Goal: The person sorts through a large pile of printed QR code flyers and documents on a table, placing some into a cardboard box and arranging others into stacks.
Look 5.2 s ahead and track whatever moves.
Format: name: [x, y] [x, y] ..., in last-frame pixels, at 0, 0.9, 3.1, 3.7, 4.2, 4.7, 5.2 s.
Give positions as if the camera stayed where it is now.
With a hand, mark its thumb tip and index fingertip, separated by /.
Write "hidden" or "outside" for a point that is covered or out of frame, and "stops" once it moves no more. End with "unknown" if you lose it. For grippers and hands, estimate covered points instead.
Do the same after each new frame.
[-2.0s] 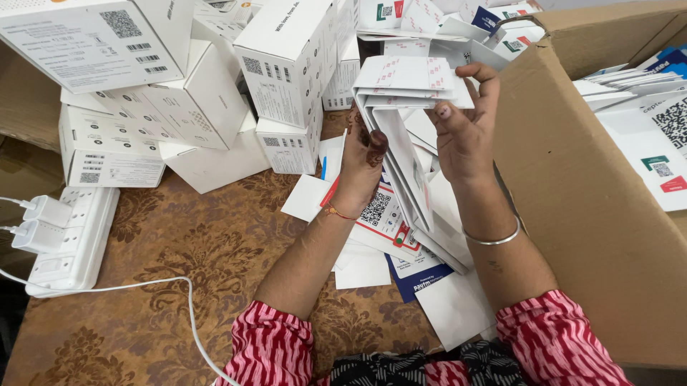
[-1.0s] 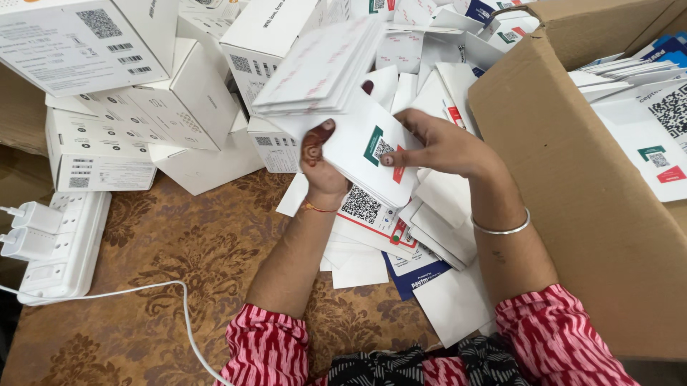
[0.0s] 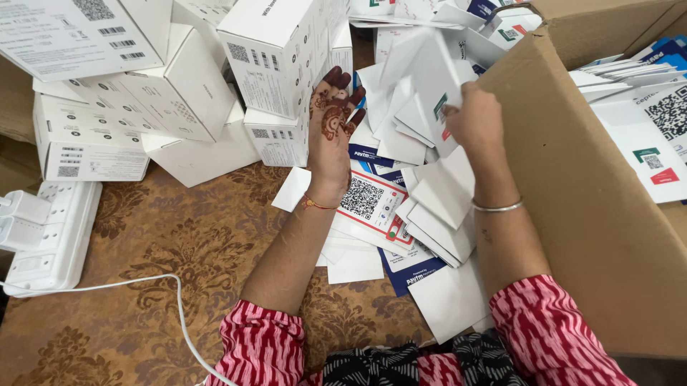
stack of folded white QR code stands: [432, 91] [429, 57] hidden hidden hidden hidden [638, 148]
curled red Airtel QR flyer: [447, 115] [447, 115] [447, 115] [447, 115] [447, 115] [383, 60] [368, 71]
red-bordered Airtel QR flyer: [367, 200] [367, 200] [367, 200] [337, 202] [336, 205] [310, 199] [310, 199]
left hand: [335, 100]/[337, 71] [419, 54]/[457, 22] [367, 139]/[368, 128] [347, 155]/[346, 145] [355, 158]/[347, 145] [352, 160]/[347, 149] [342, 154]/[342, 138]
right hand: [445, 106]/[462, 99] [459, 106]/[499, 20] [565, 162]/[576, 123] [405, 224]/[387, 174] [415, 165]/[404, 140] [367, 174]/[331, 156] [436, 137]/[491, 108]

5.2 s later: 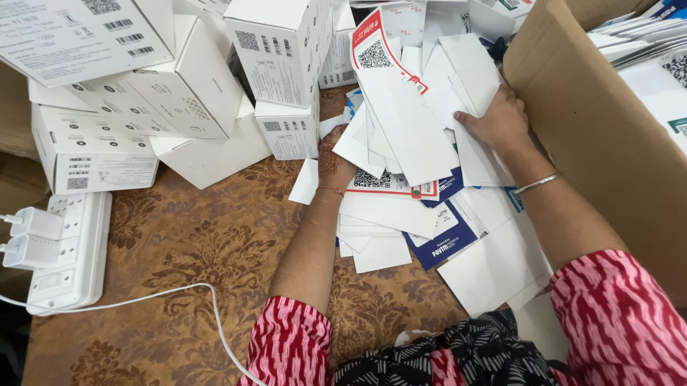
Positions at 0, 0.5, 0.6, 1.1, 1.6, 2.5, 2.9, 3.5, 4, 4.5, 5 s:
large brown cardboard box: [612, 134] [612, 134] [612, 134] [612, 134] [612, 134] [626, 167] [643, 142] [663, 128] [677, 135] [668, 132] [669, 132]
curled red Airtel QR flyer: [376, 56] [380, 71] [382, 73] [377, 75] [376, 73] [351, 81] stops
red-bordered Airtel QR flyer: [381, 181] [381, 181] [381, 181] [381, 181] [381, 181] hidden hidden [330, 168] stops
left hand: [359, 141]/[358, 125] [346, 133]/[358, 129] [346, 130]/[357, 125] [354, 133]/[356, 127] [362, 131]/[363, 127] [367, 140]/[357, 125] [362, 141]/[354, 127] [382, 141]/[380, 126] [567, 251]/[555, 184] [577, 250]/[558, 187] [564, 283]/[579, 214]
right hand: [452, 116]/[505, 82] [443, 107]/[493, 83] [443, 111]/[491, 80] [430, 108]/[482, 82] [427, 90]/[473, 90] [493, 144]/[469, 90] [554, 136]/[549, 77] [541, 106]/[567, 49] [527, 103]/[557, 34] stops

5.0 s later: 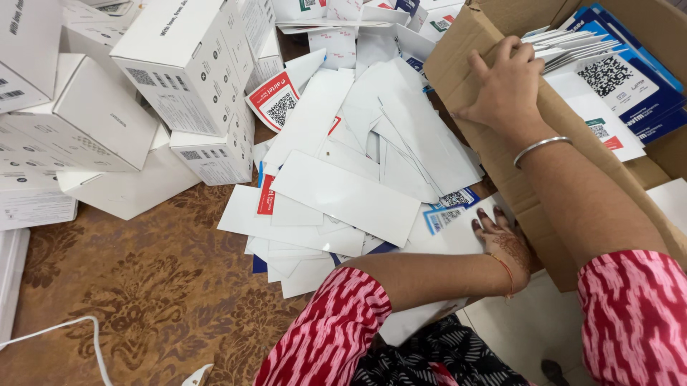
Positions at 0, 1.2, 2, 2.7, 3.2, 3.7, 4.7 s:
large brown cardboard box: [569, 145] [527, 143] stops
stack of long white cards: hidden [302, 73] [299, 98] [293, 100] [298, 99] [296, 92] [301, 63]
left hand: [507, 295]/[519, 224] [286, 76]/[257, 41] [276, 104]/[252, 72] [280, 100]/[260, 74] [295, 106]/[270, 70] [301, 106]/[263, 60] [306, 127]/[246, 59]
right hand: [459, 119]/[477, 54] [432, 37]/[377, 60] [314, 118]/[311, 65] [301, 143]/[314, 68] [298, 154]/[307, 66] [301, 151]/[309, 66] [311, 102]/[321, 84]

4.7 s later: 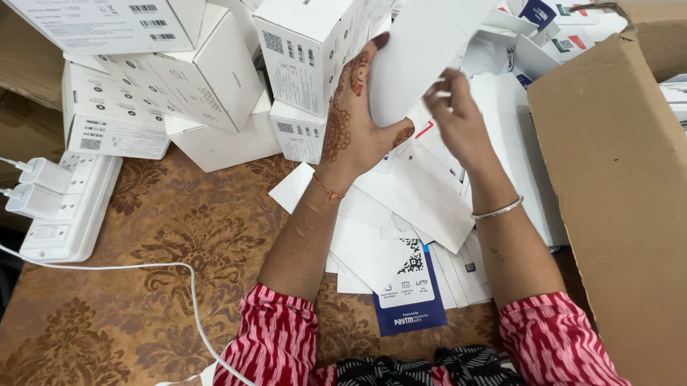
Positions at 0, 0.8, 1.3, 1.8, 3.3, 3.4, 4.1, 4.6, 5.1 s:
stack of long white cards: [424, 54] [387, 64] [452, 78] [466, 79] [445, 66] [431, 83] [359, 51] [361, 57] [377, 59]
long white card: hidden [452, 157] [459, 84] [472, 85] hidden hidden hidden hidden hidden
left hand: [409, 124]/[374, 39] [403, 91]/[386, 46] [458, 155]/[437, 68] [463, 173]/[444, 69] [446, 170]/[429, 84] [447, 162]/[418, 68] [390, 103]/[343, 37] [395, 102]/[347, 40] [409, 102]/[359, 40]
right hand: [419, 98]/[427, 79] [450, 143]/[436, 111] [448, 132]/[466, 54] [450, 142]/[480, 36] [420, 146]/[440, 74] [417, 155]/[423, 73] [370, 180]/[369, 152] [423, 167]/[447, 149] [412, 154]/[447, 121]

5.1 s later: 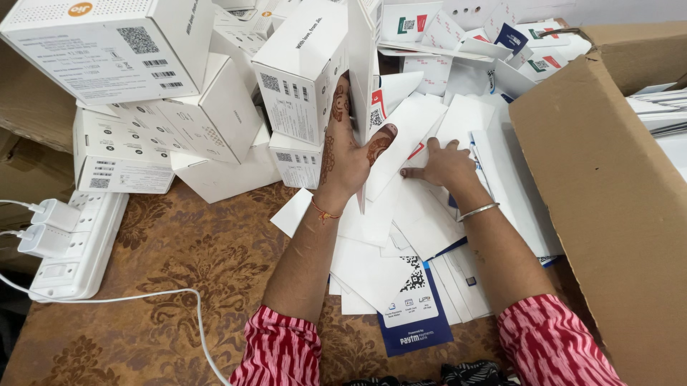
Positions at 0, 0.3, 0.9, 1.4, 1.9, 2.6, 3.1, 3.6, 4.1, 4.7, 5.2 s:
large brown cardboard box: [615, 202] [615, 202] [615, 202] [615, 202] [615, 202] [615, 202] [615, 202] [615, 202] [615, 202] [615, 202] [654, 242]
stack of long white cards: [363, 91] [361, 97] [365, 108] [361, 130] [357, 104] [409, 107] [386, 108] [381, 92] [363, 101] outside outside
long white card: [459, 129] [459, 129] [465, 138] [393, 103] [363, 107] hidden hidden hidden hidden hidden hidden
left hand: [394, 126]/[346, 76] [393, 126]/[354, 80] [390, 123]/[385, 95] [370, 108]/[381, 93] [386, 121]/[379, 93] [421, 173]/[381, 113] [417, 174]/[381, 112] [410, 133]/[390, 108] [388, 116]/[405, 79] outside/[684, 108] [633, 204]/[622, 196]
right hand: [404, 174]/[434, 142] [417, 169]/[435, 143] [479, 139]/[486, 120] [422, 128]/[431, 105] [383, 172]/[385, 121] [386, 197]/[380, 129] [386, 199]/[387, 121] [380, 201]/[396, 105] [431, 201]/[445, 118] outside outside

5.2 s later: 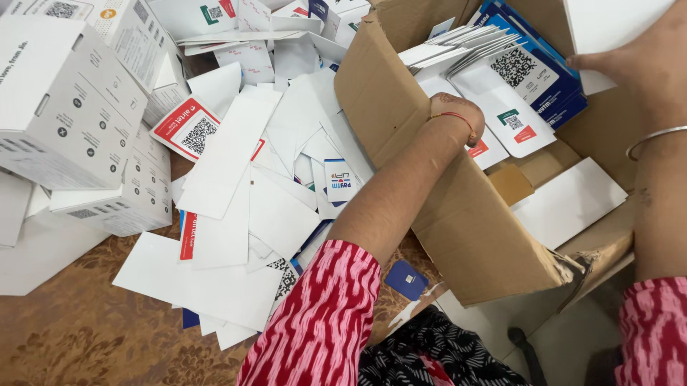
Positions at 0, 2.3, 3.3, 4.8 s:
large brown cardboard box: [483, 166] [430, 157] [437, 141] [437, 141]
long white card: [231, 150] [231, 150] [244, 125] [252, 128]
left hand: [469, 135]/[461, 131] [263, 194]/[216, 169] [259, 192]/[203, 163] [264, 186]/[210, 162]
right hand: [579, 67]/[649, 19] [394, 144]/[394, 111] [277, 145]/[272, 145] [291, 153]/[294, 129]

